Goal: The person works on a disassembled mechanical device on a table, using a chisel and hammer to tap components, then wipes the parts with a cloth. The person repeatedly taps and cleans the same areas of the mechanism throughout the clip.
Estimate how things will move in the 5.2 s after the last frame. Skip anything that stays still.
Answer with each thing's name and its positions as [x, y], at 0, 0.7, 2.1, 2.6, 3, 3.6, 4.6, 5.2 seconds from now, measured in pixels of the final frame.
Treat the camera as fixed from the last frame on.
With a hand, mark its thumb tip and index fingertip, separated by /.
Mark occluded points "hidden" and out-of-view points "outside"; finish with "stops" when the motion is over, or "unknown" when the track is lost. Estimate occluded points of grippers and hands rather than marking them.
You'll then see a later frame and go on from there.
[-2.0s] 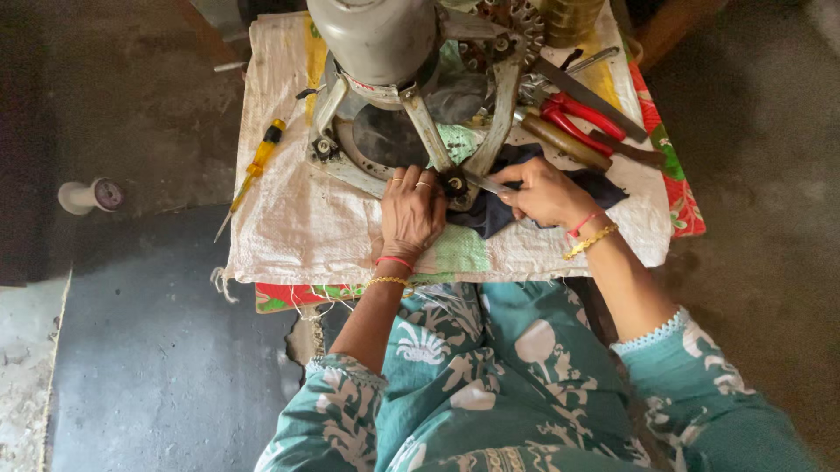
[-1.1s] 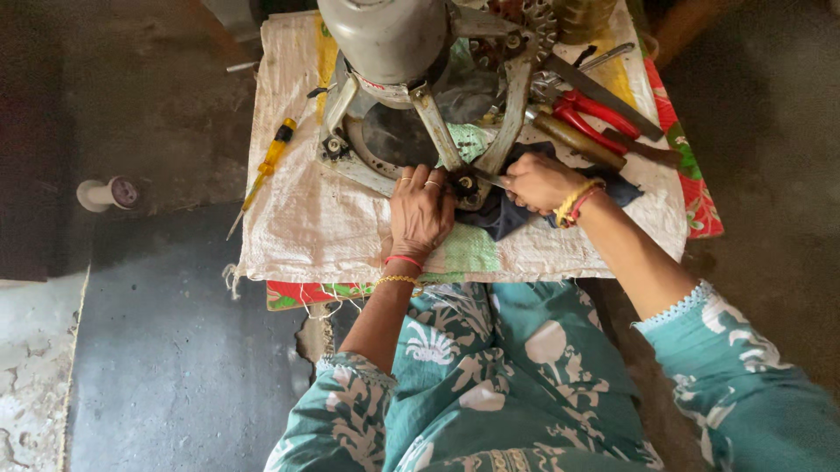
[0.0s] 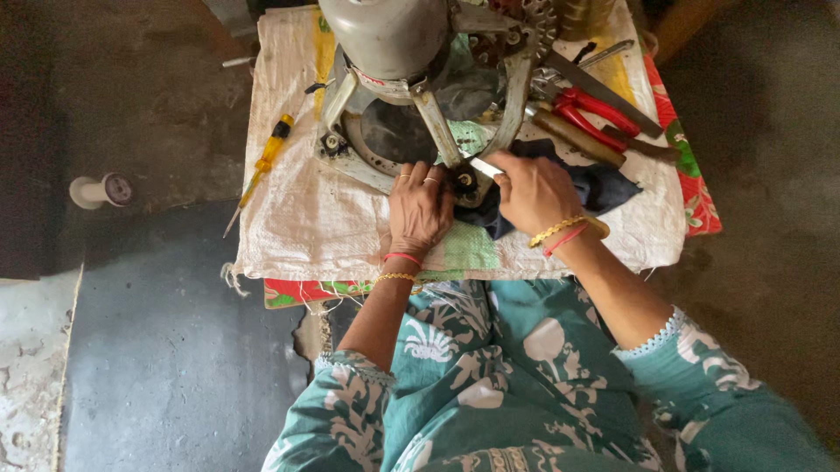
knife with pale wooden handle: [530, 191] [529, 215] [550, 194] [566, 203] [547, 158] [535, 159] [529, 165] [568, 146]
left hand: [449, 189]/[445, 177] [449, 193]/[444, 177] [448, 189]/[444, 174] [430, 187]/[429, 164] [447, 203]/[442, 178] [418, 195]/[417, 173] stops
right hand: [502, 177]/[492, 162] [498, 193]/[494, 182] [508, 202]/[505, 193] [536, 203]/[521, 180] [507, 163]/[493, 160] [496, 169]/[496, 169] [496, 185]/[497, 177] [532, 145]/[534, 145]

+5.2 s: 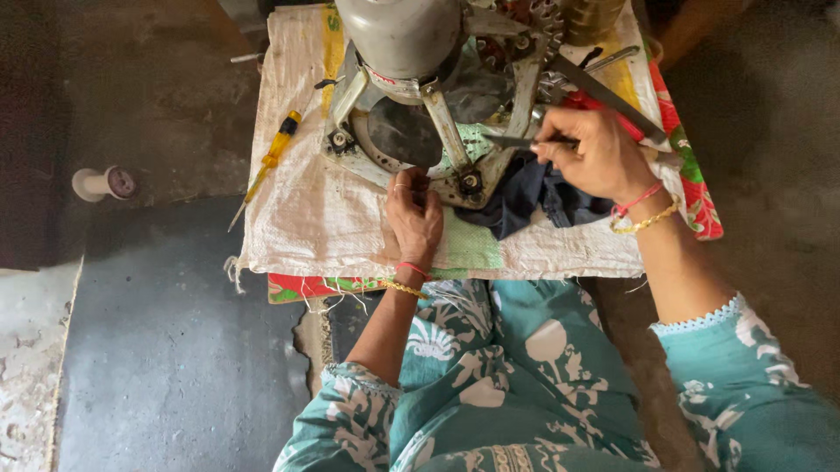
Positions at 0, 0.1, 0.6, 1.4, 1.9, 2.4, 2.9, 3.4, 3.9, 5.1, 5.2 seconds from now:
knife with pale wooden handle: [575, 148] [553, 170] [492, 218] [484, 229] [460, 234] [448, 234] [445, 234] [446, 231] [446, 232] [462, 240] [462, 241]
left hand: [425, 192]/[423, 175] [429, 192]/[425, 176] [422, 189]/[421, 178] [490, 237]/[484, 226] [459, 233]/[459, 228] [448, 231]/[454, 229] [446, 231]/[449, 230] [446, 230]/[449, 230] [447, 230]/[450, 230] [463, 219]/[458, 183] [461, 220]/[456, 181]
right hand: [539, 147]/[541, 147] [519, 175]/[525, 169] [478, 185]/[478, 194] [484, 186]/[492, 168] [489, 186]/[505, 196] [585, 94]/[573, 99] [583, 58]/[602, 54] [600, 57]/[593, 48] [579, 73]/[578, 73] [567, 99]/[580, 77] [568, 99]/[579, 79]

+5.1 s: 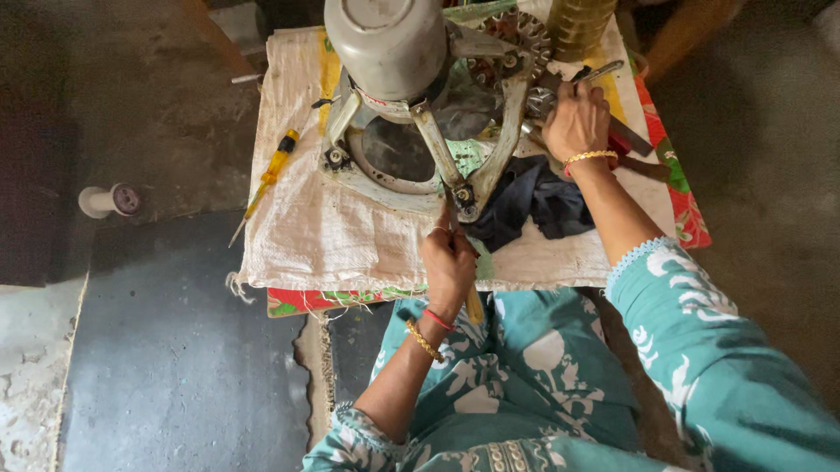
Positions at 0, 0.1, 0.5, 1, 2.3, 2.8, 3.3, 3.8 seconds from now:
knife with pale wooden handle: [455, 252] [456, 252] [454, 247] [426, 244] [469, 247] [476, 250] [390, 224] [389, 208]
left hand: [456, 231]/[451, 196] [455, 231]/[449, 194] [453, 231]/[442, 198] [431, 223]/[437, 190] [475, 233]/[473, 199] [485, 239]/[485, 207] [394, 211]/[399, 195] [391, 204]/[402, 185]
right hand: [557, 112]/[568, 90] [557, 112]/[567, 92] [555, 113]/[565, 92] [556, 111]/[567, 93] [531, 137]/[529, 140] [500, 182]/[502, 187] [601, 86]/[595, 79] [590, 104]/[567, 74]

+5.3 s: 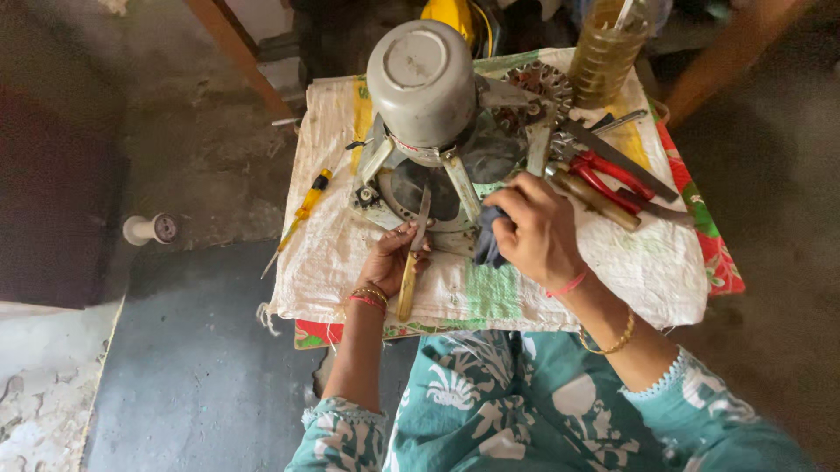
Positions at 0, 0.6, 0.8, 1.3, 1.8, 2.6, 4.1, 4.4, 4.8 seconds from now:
dark blue cloth: [493, 233] [519, 173] [445, 169] [457, 180] [482, 205] [457, 171] [481, 218] [490, 224] [459, 190]
right hand: [505, 215]/[495, 204] [524, 140]/[516, 138] [431, 192]/[445, 153] [454, 196]/[443, 176] [466, 226]/[455, 213] [447, 188]/[464, 168] [486, 235]/[475, 218] [494, 227]/[485, 212] [455, 206]/[440, 185]

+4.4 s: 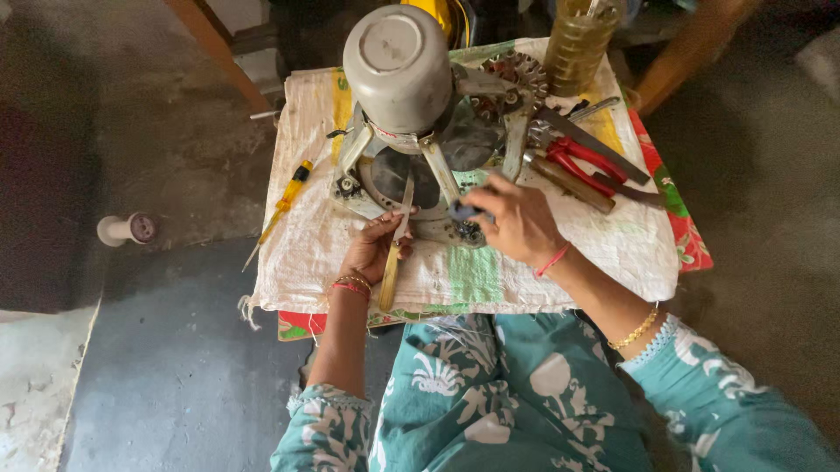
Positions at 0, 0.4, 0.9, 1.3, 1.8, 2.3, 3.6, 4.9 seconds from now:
dark blue cloth: [470, 210] [438, 166] [492, 206] [473, 151] [465, 200] [513, 172] [479, 216] [533, 213]
right hand: [474, 213]/[465, 198] [436, 193]/[420, 172] [473, 237]/[453, 221] [476, 151]/[476, 129] [466, 203]/[473, 190] [510, 172]/[511, 153] [496, 228]/[478, 212] [499, 236]/[479, 209]

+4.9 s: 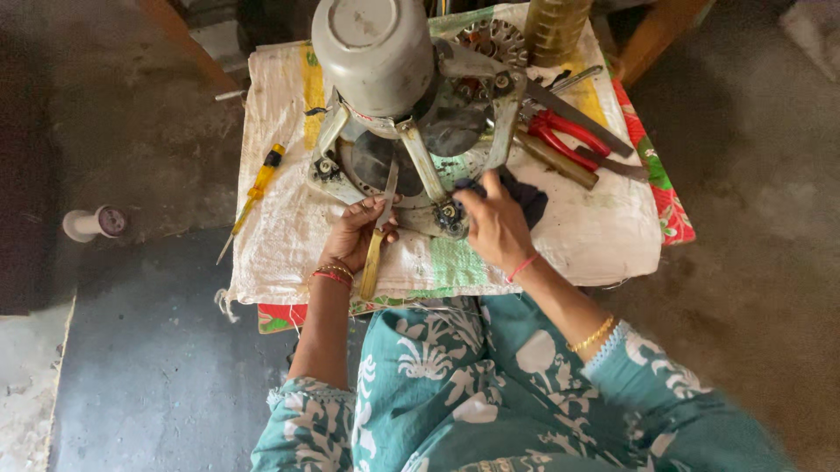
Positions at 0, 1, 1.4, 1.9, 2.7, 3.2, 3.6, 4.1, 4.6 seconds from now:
knife with pale wooden handle: [381, 227] [380, 230] [380, 228] [384, 234] [473, 213] [582, 146] [574, 148] [566, 160] [569, 159]
dark blue cloth: [509, 198] [507, 199] [512, 147] [525, 210] [692, 167] stops
grey motor on metal frame: [399, 114] [399, 114] [399, 114] [399, 114] [399, 114] [399, 114] [399, 114] [400, 116] [394, 96]
left hand: [377, 205]/[393, 200] [378, 206]/[393, 201] [377, 206]/[393, 200] [386, 210]/[398, 209] [475, 210]/[469, 211] [449, 185]/[389, 152] [451, 165]/[380, 132] [452, 82]/[349, 35] [421, 54]/outside
right hand: [481, 218]/[459, 191] [481, 215]/[461, 198] [516, 141]/[500, 118] [502, 233]/[475, 220] [494, 250]/[483, 205] [568, 136]/[570, 132] [552, 143]/[563, 142] [544, 163]/[553, 152] [545, 152]/[553, 153]

